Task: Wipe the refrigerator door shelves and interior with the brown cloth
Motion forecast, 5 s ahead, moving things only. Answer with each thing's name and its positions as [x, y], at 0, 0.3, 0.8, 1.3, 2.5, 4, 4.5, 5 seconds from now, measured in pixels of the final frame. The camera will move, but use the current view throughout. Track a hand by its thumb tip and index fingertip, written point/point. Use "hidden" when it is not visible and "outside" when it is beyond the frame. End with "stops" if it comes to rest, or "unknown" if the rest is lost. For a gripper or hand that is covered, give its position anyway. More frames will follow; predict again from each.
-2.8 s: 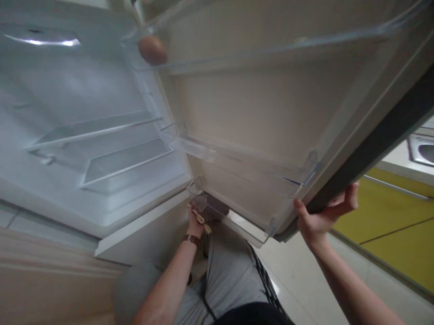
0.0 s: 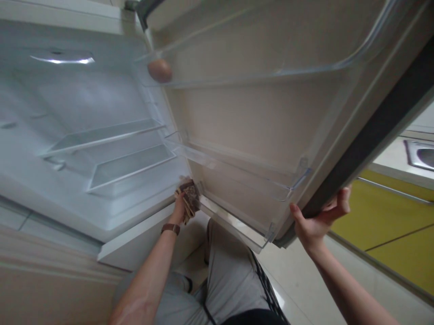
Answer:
brown cloth: [189, 198] [190, 204] [197, 189] [208, 196] [231, 215] [212, 200] [254, 228] [233, 210]
left hand: [185, 193]/[191, 193] [185, 198]/[191, 198] [210, 194]/[206, 198] [224, 203]/[217, 204] [239, 209]/[232, 211] [212, 199]/[210, 200] [252, 229]/[248, 226] [228, 205]/[227, 207]

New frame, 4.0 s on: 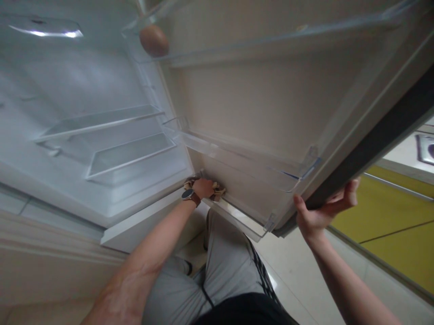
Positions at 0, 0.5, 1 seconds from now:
brown cloth: [212, 190] [253, 218] [232, 200]
left hand: [212, 190]/[210, 190] [251, 220]/[247, 217] [228, 196]/[227, 198]

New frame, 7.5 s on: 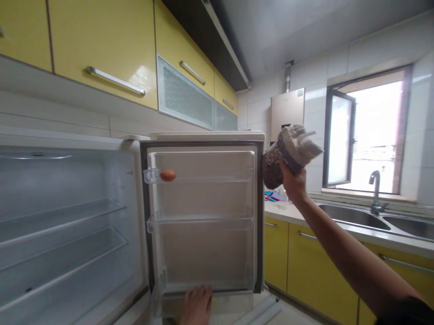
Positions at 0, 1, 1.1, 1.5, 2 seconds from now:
brown cloth: [288, 153] [267, 244] [267, 265] [266, 299] [270, 211]
left hand: [205, 298]/[212, 291] [210, 300]/[212, 298] stops
right hand: [278, 161]/[280, 159] [262, 250]/[263, 246] [262, 273]/[263, 265] [262, 303]/[263, 313] [265, 211]/[268, 209]

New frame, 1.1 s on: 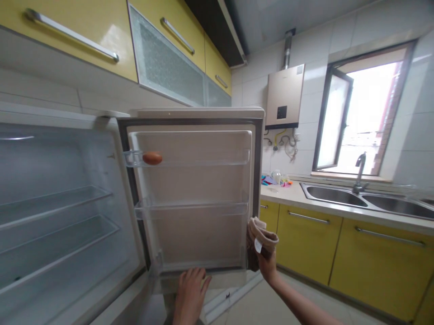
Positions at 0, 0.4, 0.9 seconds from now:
brown cloth: [259, 242] [257, 270] [264, 193]
right hand: [255, 249]/[255, 242] [253, 273]/[254, 281] [259, 193]/[262, 191]

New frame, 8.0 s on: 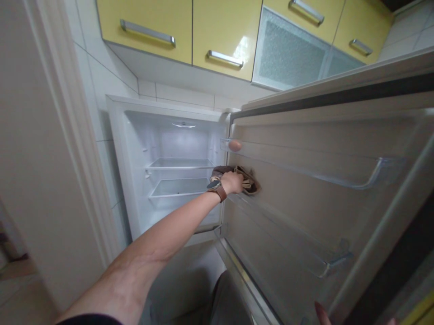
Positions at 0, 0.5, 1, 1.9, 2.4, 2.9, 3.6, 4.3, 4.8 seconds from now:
brown cloth: [241, 179] [241, 168] [242, 166] [316, 226] [294, 218] [304, 227] [320, 241] [251, 190] [238, 173]
left hand: [240, 187]/[239, 183] [238, 176]/[237, 175] [249, 172]/[248, 172] [296, 232]/[288, 227] [280, 217]/[278, 218] unknown

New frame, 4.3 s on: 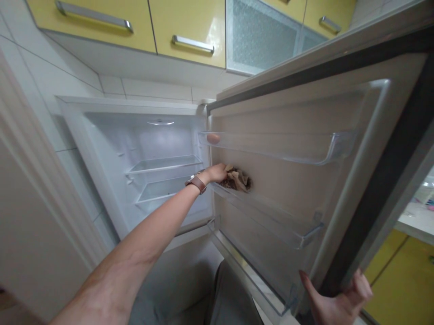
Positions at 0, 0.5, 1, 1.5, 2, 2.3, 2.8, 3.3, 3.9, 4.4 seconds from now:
brown cloth: [235, 180] [220, 165] [265, 174] [317, 194] [277, 198] [232, 179] [227, 164] [238, 168] [287, 187] [211, 160]
left hand: [226, 180]/[226, 179] [218, 152]/[218, 151] [263, 164]/[264, 167] [321, 206]/[313, 205] [259, 197]/[265, 194] [223, 179]/[226, 179] [219, 165]/[218, 164] [241, 157]/[238, 154] [273, 163]/[279, 164] [214, 152]/[215, 150]

